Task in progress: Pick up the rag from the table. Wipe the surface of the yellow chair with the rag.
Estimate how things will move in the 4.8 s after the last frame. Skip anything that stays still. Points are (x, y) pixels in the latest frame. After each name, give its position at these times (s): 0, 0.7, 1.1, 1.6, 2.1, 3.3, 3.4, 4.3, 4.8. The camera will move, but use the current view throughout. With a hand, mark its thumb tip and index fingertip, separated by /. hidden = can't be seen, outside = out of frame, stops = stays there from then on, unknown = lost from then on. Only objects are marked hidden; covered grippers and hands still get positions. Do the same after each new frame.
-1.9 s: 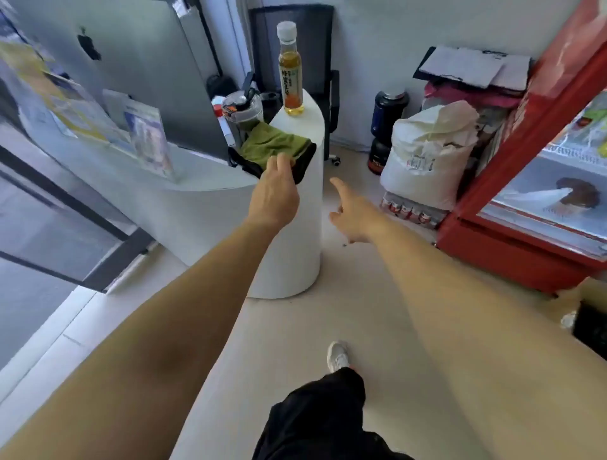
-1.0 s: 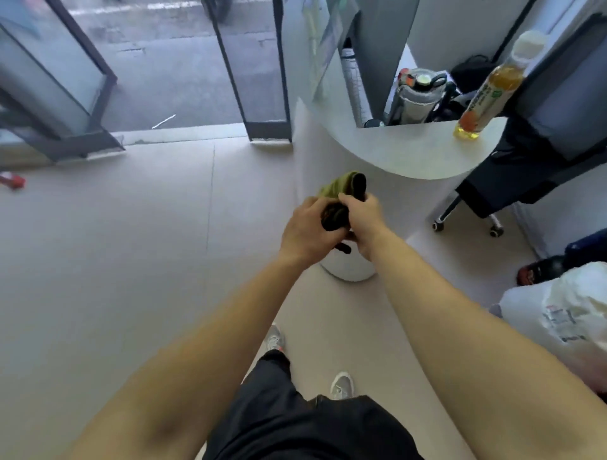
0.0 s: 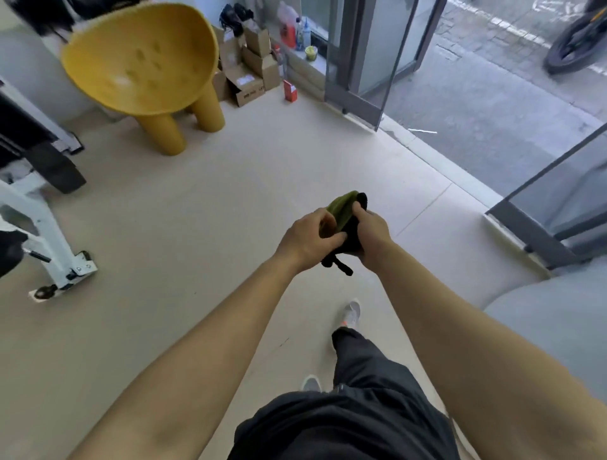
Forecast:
green and gray rag: (345, 224) (259, 85) (208, 30) outside outside (186, 64) (183, 60) (190, 56) (196, 61)
left hand: (342, 235)/(336, 228) (228, 48)/(230, 54) outside outside outside (193, 72)/(188, 70) (190, 66)/(184, 64) (199, 47)/(192, 47) (209, 55)/(207, 61)
right hand: (355, 206)/(342, 213) (276, 81)/(268, 81) (219, 29)/(221, 29) outside outside (194, 66)/(188, 63) (190, 60)/(183, 55) (196, 25)/(189, 15) (202, 20)/(204, 23)

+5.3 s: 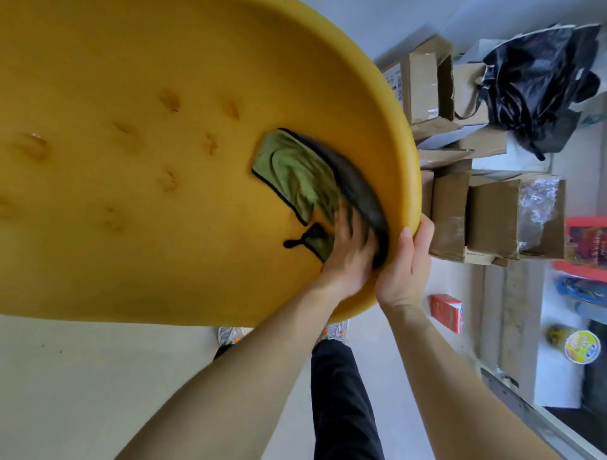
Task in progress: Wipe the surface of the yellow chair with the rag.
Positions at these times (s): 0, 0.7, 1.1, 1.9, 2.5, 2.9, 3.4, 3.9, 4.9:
green and gray rag: (318, 193) (309, 227) (254, 229) (221, 185) (155, 227) (136, 199) (131, 244) (212, 108) (203, 112)
left hand: (361, 240)/(361, 215) (335, 290)/(334, 269) (265, 262)/(256, 237) (157, 245)/(149, 215) (101, 262)/(95, 240) (73, 287)/(71, 269) (77, 297)/(75, 285) (184, 198)/(175, 176) (171, 192)/(159, 175)
right hand: (411, 231)/(409, 215) (401, 238)/(430, 211) (326, 272)/(335, 230) (201, 206)/(200, 169) (149, 250)/(142, 226) (132, 213)/(126, 188) (137, 262)/(114, 243) (213, 103)/(204, 96) (191, 101)/(195, 100)

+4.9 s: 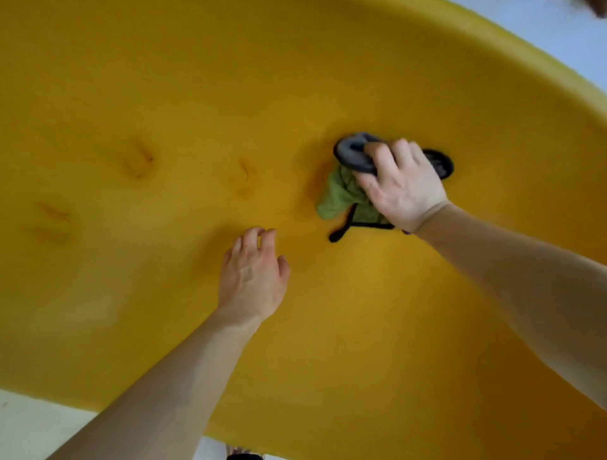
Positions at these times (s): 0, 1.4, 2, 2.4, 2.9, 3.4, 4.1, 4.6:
green and gray rag: (372, 180) (229, 231) (134, 158) (61, 206) (61, 282) (173, 333) (104, 243) (161, 250)
left hand: (282, 256)/(269, 230) (131, 276)/(138, 248) outside outside outside outside outside outside
right hand: (367, 166)/(364, 164) (218, 247)/(226, 225) (104, 139)/(156, 122) (56, 199)/(71, 157) (57, 255)/(96, 230) (166, 320)/(193, 299) (103, 225)/(141, 224) (164, 227)/(201, 230)

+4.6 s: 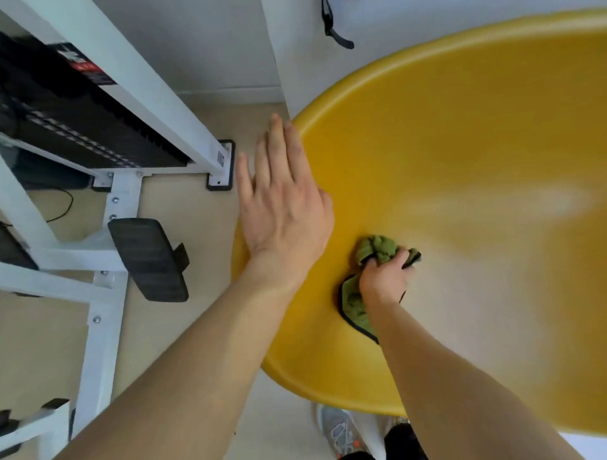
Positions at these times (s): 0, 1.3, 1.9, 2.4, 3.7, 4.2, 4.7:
green and gray rag: (372, 277) (433, 265) (447, 174) (359, 159) (248, 342) (247, 214) (287, 198)
left hand: (310, 182)/(282, 125) (400, 256)/(400, 230) (384, 173)/(395, 129) (331, 122)/(313, 82) (197, 324)/(198, 303) (209, 233)/(214, 267) (294, 139)/(250, 132)
right hand: (373, 258)/(395, 252) (439, 291)/(450, 252) (453, 188)/(463, 169) (343, 194)/(350, 174) (274, 339)/(263, 245) (281, 218)/(265, 180) (348, 140)/(317, 80)

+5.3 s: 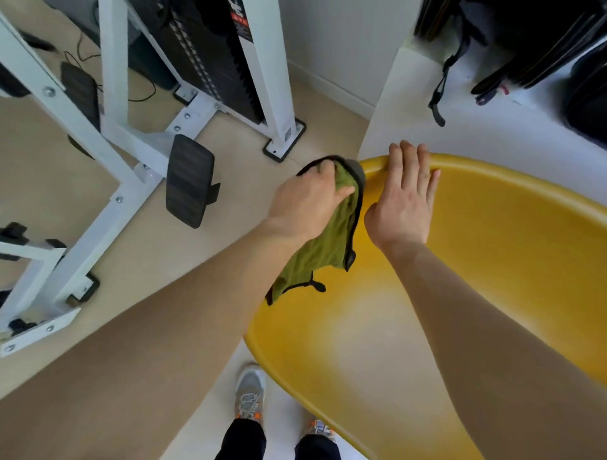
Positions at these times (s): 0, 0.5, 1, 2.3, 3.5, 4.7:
green and gray rag: (321, 232) (288, 274) (281, 309) (305, 371) (285, 179) (389, 201)
left hand: (350, 182)/(324, 167) (295, 234)/(268, 224) (267, 292)/(248, 291) (293, 368)/(283, 362) (326, 200)/(308, 198) (342, 172)/(335, 178)
right hand: (390, 202)/(401, 147) (334, 219)/(329, 166) (342, 223)/(333, 167) (305, 387)/(313, 356) (301, 249)/(293, 227) (350, 155)/(359, 172)

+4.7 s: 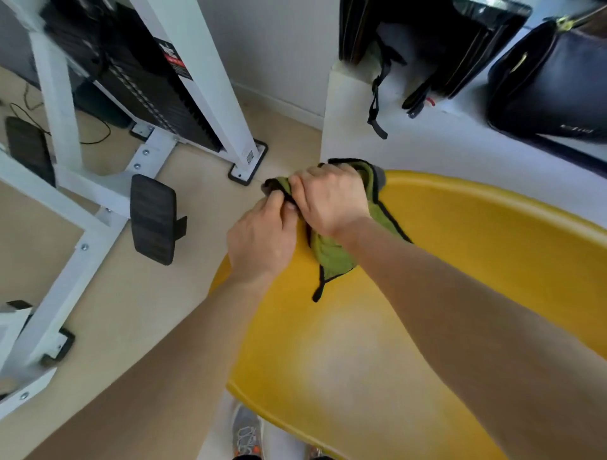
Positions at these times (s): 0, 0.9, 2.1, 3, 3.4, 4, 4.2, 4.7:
green and gray rag: (340, 223) (565, 272) outside outside outside outside outside (430, 452)
left hand: (289, 201)/(285, 207) (469, 194)/(466, 176) (588, 268)/outside outside outside outside outside outside/(393, 447)
right hand: (294, 184)/(308, 198) outside outside outside outside outside outside outside

